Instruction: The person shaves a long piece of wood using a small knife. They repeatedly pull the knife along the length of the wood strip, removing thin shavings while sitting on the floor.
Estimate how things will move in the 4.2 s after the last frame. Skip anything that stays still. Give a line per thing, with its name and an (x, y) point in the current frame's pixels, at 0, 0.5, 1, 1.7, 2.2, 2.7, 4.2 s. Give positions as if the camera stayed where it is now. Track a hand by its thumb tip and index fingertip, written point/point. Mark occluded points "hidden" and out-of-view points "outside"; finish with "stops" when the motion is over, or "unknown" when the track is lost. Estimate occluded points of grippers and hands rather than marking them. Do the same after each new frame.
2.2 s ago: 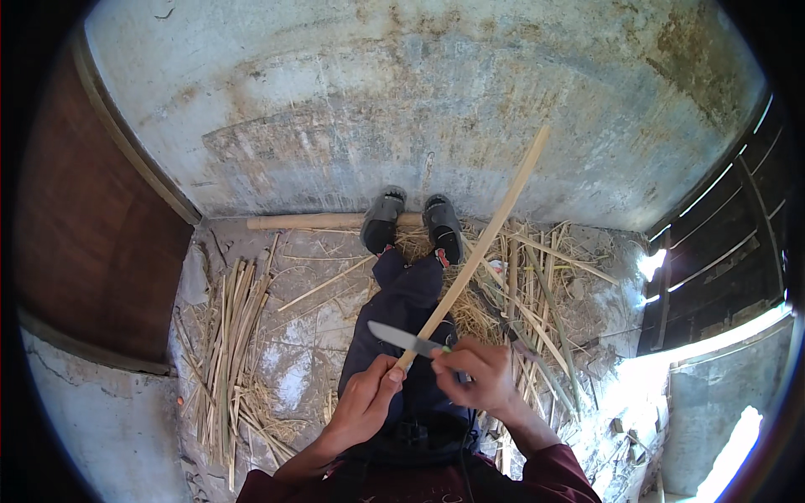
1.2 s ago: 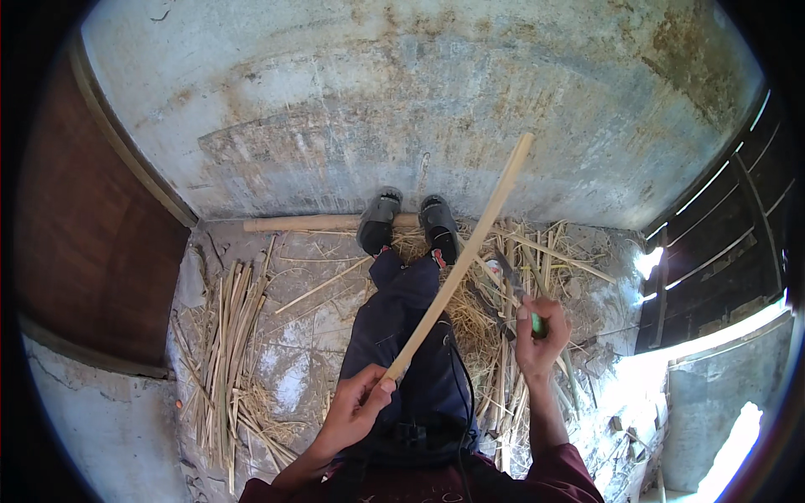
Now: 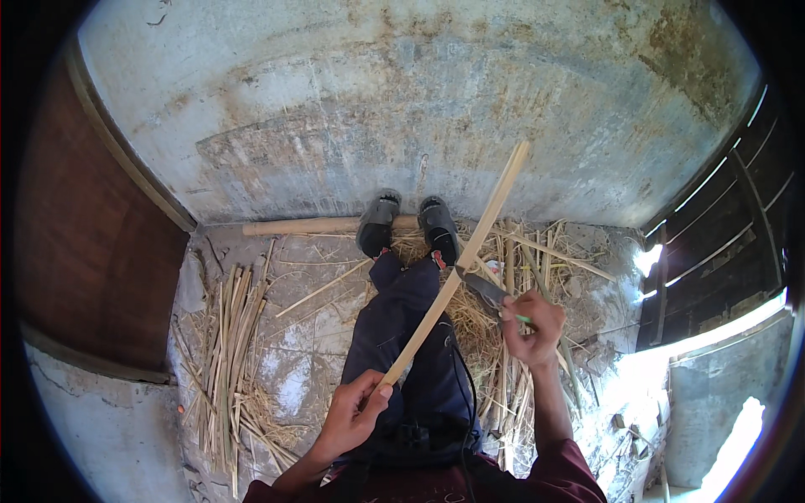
long bamboo strip: (462, 267) (470, 273) (464, 287) (471, 250) (470, 251) (457, 260) (470, 286)
small green-handled knife: (498, 299) (461, 309) (549, 225) (407, 355) (414, 352) (449, 317) (480, 280)
left hand: (387, 388)/(388, 393) (390, 393)/(388, 398) (385, 405)/(385, 406) (395, 375)/(402, 385) (395, 376)/(400, 388) (388, 379)/(395, 396) (393, 395)/(395, 405)
right hand: (495, 313)/(497, 315) (477, 323)/(478, 318) (551, 249)/(553, 260) (425, 369)/(423, 362) (428, 363)/(428, 358) (458, 333)/(463, 332) (491, 292)/(495, 294)

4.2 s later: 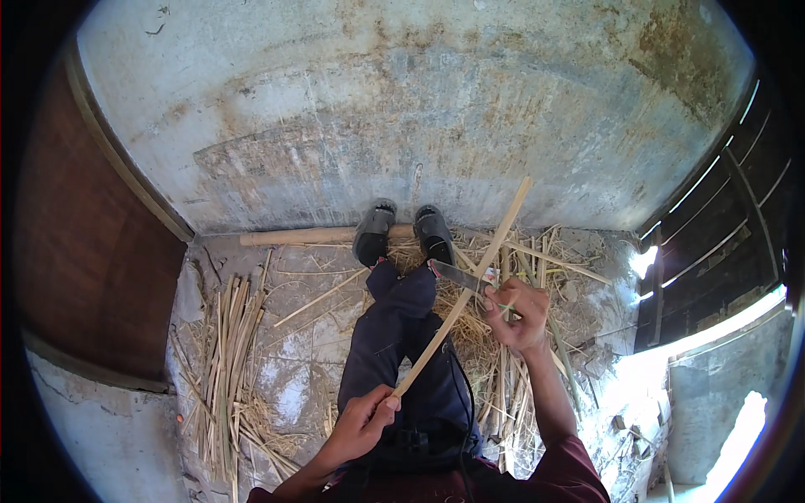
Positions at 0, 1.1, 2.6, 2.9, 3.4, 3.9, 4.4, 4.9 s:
long bamboo strip: (468, 292) (466, 306) (476, 256) (478, 252) (477, 251) (473, 254) (477, 262) (470, 274)
small green-handled knife: (478, 285) (527, 236) (416, 353) (423, 352) (419, 356) (454, 331) (425, 347) (505, 290)
left hand: (394, 400)/(395, 410) (391, 408)/(393, 413) (400, 378)/(409, 390) (402, 380)/(408, 392) (405, 381)/(409, 386) (401, 387)/(402, 394) (406, 389)/(404, 395) (399, 398)/(400, 402)
right hand: (489, 297)/(493, 299) (535, 245)/(541, 254) (430, 369)/(430, 360) (436, 365)/(441, 364) (435, 368)/(439, 367) (460, 345)/(466, 346) (441, 358)/(444, 356) (501, 303)/(507, 308)

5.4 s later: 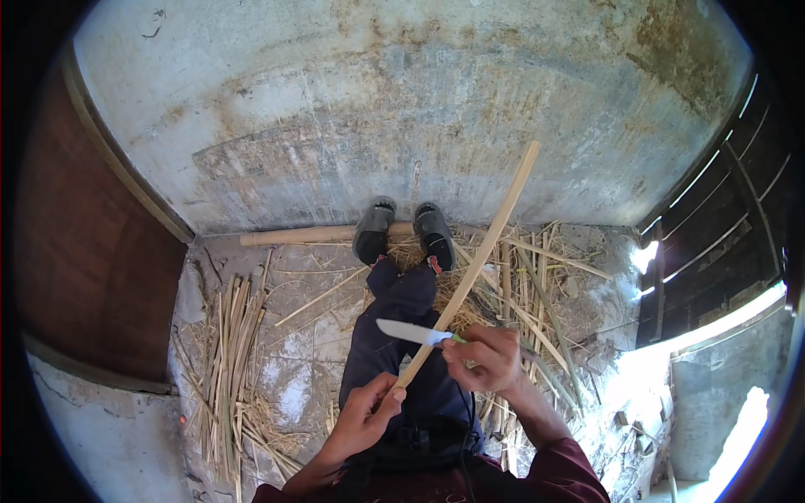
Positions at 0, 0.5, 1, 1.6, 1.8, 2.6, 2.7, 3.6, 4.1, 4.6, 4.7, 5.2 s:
long bamboo strip: (475, 268) (470, 293) (475, 263) (476, 252) (479, 253) (468, 257) (468, 257) (459, 274) (478, 263) (468, 270) (467, 270) (480, 277)
small green-handled knife: (433, 337) (516, 256) (420, 348) (418, 357) (422, 360) (459, 335) (428, 362) (496, 301) (420, 363) (454, 330) (459, 325) (436, 344)
left hand: (403, 393)/(402, 397) (400, 407)/(400, 409) (400, 389)/(404, 397) (407, 383)/(407, 378) (410, 384)/(408, 378) (403, 387)/(399, 385) (404, 385)/(402, 380) (396, 397)/(391, 397) (406, 391)/(401, 389) (400, 394)/(397, 398) stops
right hand: (449, 347)/(456, 348) (518, 271)/(522, 275) (441, 358)/(443, 357) (432, 374)/(433, 369) (437, 375)/(437, 371) (471, 351)/(478, 352) (447, 370)/(449, 367) (495, 313)/(502, 323) (437, 374)/(436, 371) (467, 344)/(469, 342) (474, 338)/(476, 336) (452, 355)/(452, 352)

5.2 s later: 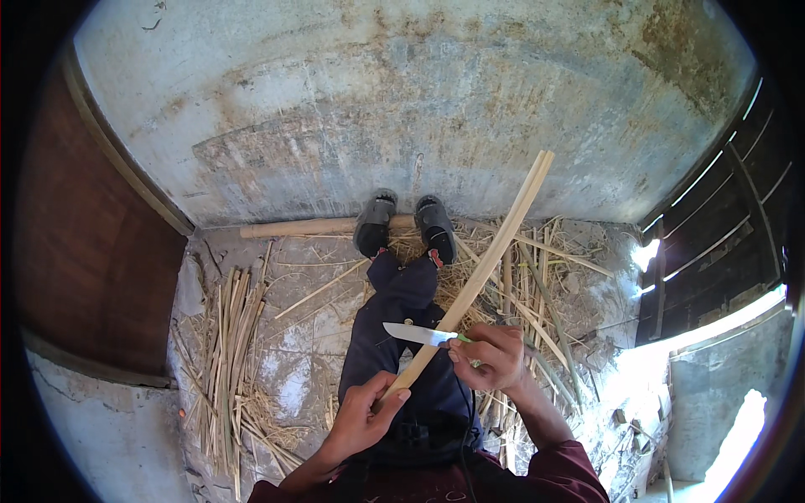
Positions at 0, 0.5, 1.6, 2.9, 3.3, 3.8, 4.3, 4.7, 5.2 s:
long bamboo strip: (483, 272) (478, 280) (473, 306) (480, 290) (486, 261) (475, 277) (482, 282) (473, 290) (461, 304)
small green-handled knife: (438, 338) (473, 311) (522, 258) (475, 304) (444, 344) (503, 287) (480, 296) (522, 258) (526, 259)
left hand: (406, 394)/(400, 391) (404, 400)/(397, 397) (401, 411)/(395, 408) (403, 401)/(403, 406) (410, 385)/(411, 389) (404, 394)/(405, 398) (405, 399)/(401, 405) (400, 404)/(400, 407) (394, 402)/(393, 405)
right hand: (454, 351)/(454, 348) (484, 324)/(493, 322) (533, 265)/(538, 271) (495, 314)/(502, 319) (459, 357)/(460, 356) (506, 300)/(512, 302) (492, 310)/(499, 312) (524, 272)/(530, 275) (528, 273)/(534, 275)

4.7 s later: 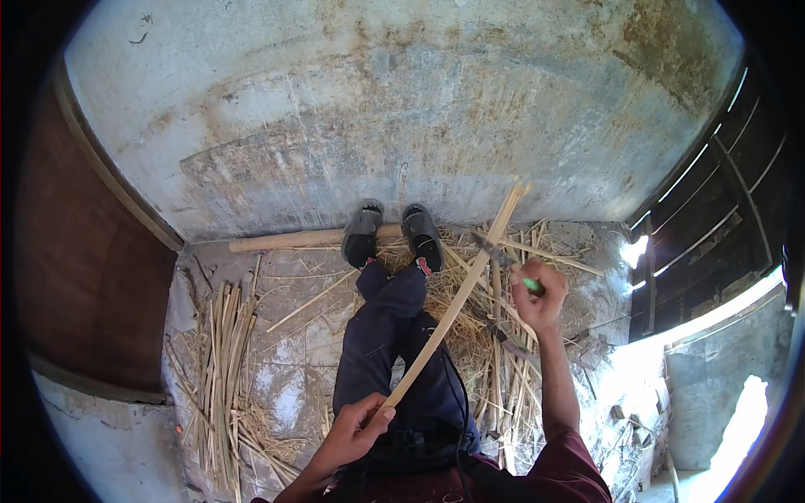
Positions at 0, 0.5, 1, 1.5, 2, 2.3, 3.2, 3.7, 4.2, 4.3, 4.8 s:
long bamboo strip: (462, 297) (450, 311) (462, 279) (456, 290) (462, 286) (460, 292) (459, 294) (452, 301) (445, 299) (454, 302) (456, 327)
small green-handled knife: (508, 263) (513, 263) (426, 351) (500, 292) (430, 340) (465, 310) (455, 320) (498, 285) (468, 304) (469, 300) (542, 239)
left hand: (394, 412)/(394, 415) (388, 410)/(388, 413) (398, 393)/(395, 394) (392, 406)/(392, 407) (398, 398)/(391, 398) (397, 399)/(388, 401) (397, 399)/(386, 401) (391, 404)/(379, 403) (389, 402)/(380, 404) (390, 403)/(381, 404) (392, 423)/(382, 420)
right hand: (511, 277)/(516, 279) (515, 277)/(521, 279) (443, 364)/(442, 361) (502, 300)/(507, 308) (449, 354)/(447, 353) (473, 323)/(480, 329) (470, 335)/(473, 333) (503, 298)/(507, 303) (485, 314)/(491, 315) (483, 312)/(488, 313) (540, 253)/(543, 258)

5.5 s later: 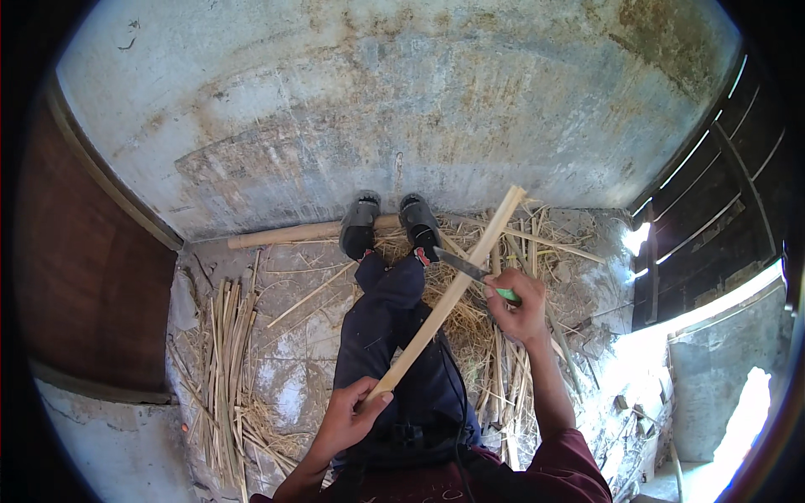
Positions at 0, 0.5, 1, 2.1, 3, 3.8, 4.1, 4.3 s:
long bamboo strip: (450, 297) (444, 315) (428, 313) (435, 265) (447, 269) (470, 270) (478, 268) (480, 268)
small green-handled knife: (481, 275) (506, 238) (483, 242) (437, 305) (457, 308) (410, 349) (415, 350) (418, 350)
left hand: (390, 397)/(384, 395) (384, 405)/(378, 404) (374, 397)/(367, 400) (385, 370)/(389, 376) (396, 373)/(386, 371) (397, 370)/(401, 358) stops
right hand: (493, 284)/(498, 284) (513, 247)/(519, 251) (497, 252)/(498, 248) (448, 321)/(452, 307) (461, 324)/(464, 325) (425, 363)/(424, 358) (430, 363)/(428, 358) (433, 364)/(431, 358)

